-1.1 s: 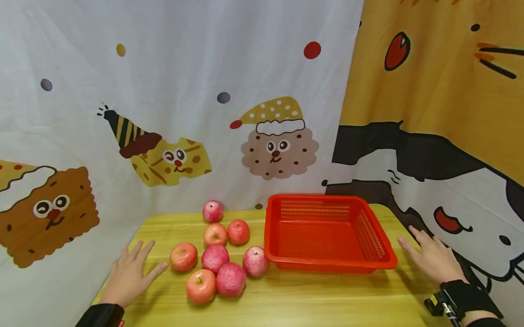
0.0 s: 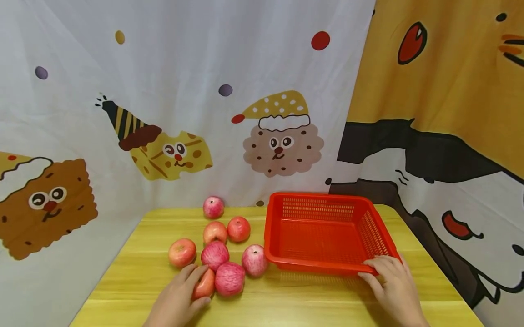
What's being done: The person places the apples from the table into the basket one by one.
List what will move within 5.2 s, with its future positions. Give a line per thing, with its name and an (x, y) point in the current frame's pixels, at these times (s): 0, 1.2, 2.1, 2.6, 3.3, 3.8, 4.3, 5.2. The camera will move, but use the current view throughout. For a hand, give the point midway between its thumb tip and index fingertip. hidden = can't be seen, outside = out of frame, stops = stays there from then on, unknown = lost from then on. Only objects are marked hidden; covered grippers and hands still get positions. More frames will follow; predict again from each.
orange-red apple: (202, 283) (308, 236) (344, 236) stops
deep pink streaked apple: (230, 279) (230, 279) (230, 279) (238, 277) (238, 283) (243, 288) (235, 269) (306, 246)
left hand: (209, 284) (310, 240) (317, 257) (245, 272) (240, 284) (251, 289) (243, 267) (311, 245)

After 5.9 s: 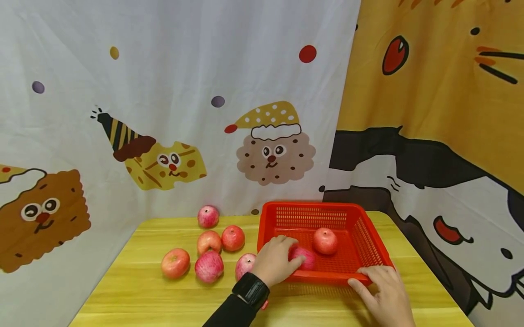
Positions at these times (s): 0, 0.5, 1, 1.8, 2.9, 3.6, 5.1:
deep pink streaked apple: (302, 259) (337, 265) stops
pale pink apple: (246, 266) (246, 266) (251, 272) (258, 290) (298, 256) (305, 260) (305, 260)
deep pink streaked apple: (209, 266) (209, 266) (209, 266) (209, 266) (209, 266) (209, 266) (212, 279)
left hand: (302, 252) (262, 264) (254, 278) (264, 290) (298, 250) (242, 250) (223, 275)

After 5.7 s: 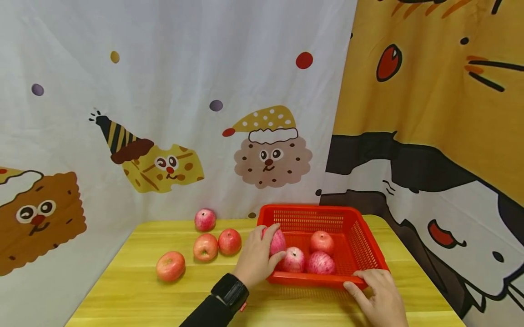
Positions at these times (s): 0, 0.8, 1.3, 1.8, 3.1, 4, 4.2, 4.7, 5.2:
deep pink streaked apple: (274, 242) (283, 239) (285, 238) stops
red apple: (229, 243) (229, 243) (229, 243) (228, 239) (241, 255) (280, 254) (294, 262) stops
left hand: (283, 240) (288, 244) (286, 241) (248, 240) (247, 252) (285, 246) (286, 255) (284, 253) (230, 237)

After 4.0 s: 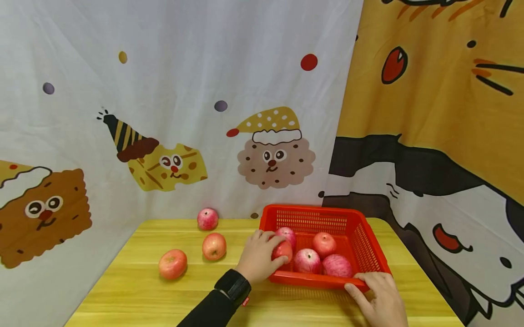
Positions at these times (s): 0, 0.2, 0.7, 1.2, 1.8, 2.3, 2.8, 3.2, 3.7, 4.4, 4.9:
red apple: (281, 253) (294, 258) stops
orange-red apple: (215, 246) (215, 246) (215, 246) (217, 247) (220, 248) (257, 231) (279, 242) (276, 243) (281, 253) (274, 251) (278, 244)
left hand: (287, 247) (288, 255) (285, 254) (232, 236) (227, 248) (264, 231) (287, 243) (285, 242) (287, 255) (284, 248) (221, 245)

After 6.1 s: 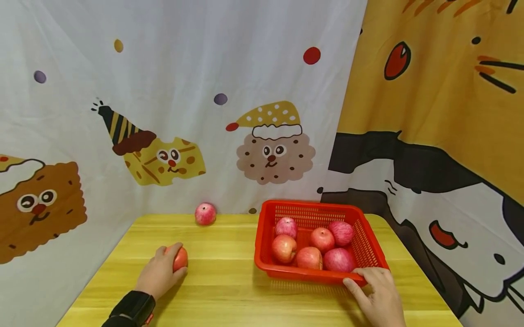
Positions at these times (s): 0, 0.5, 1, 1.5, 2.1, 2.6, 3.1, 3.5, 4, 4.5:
orange-red apple: (175, 258) (239, 243) (271, 243) (280, 255) stops
left hand: (185, 259) (246, 245) (281, 248) (287, 256) (284, 262) (284, 261) (283, 261) (284, 262) (246, 226) (219, 212)

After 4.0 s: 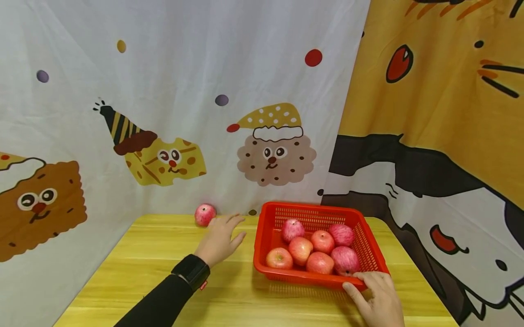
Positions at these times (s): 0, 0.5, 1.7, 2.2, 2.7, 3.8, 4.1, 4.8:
small pink apple: (206, 215) (206, 215) (205, 214) (207, 214) (208, 232) (206, 258) (233, 229) (269, 235)
red plastic basket: (317, 244) (317, 244) (317, 244) (317, 244) (317, 244) (314, 245) (309, 245) (306, 245)
left hand: (246, 227) (219, 213) (216, 221) (213, 217) (214, 234) (214, 254) (241, 230) (276, 237)

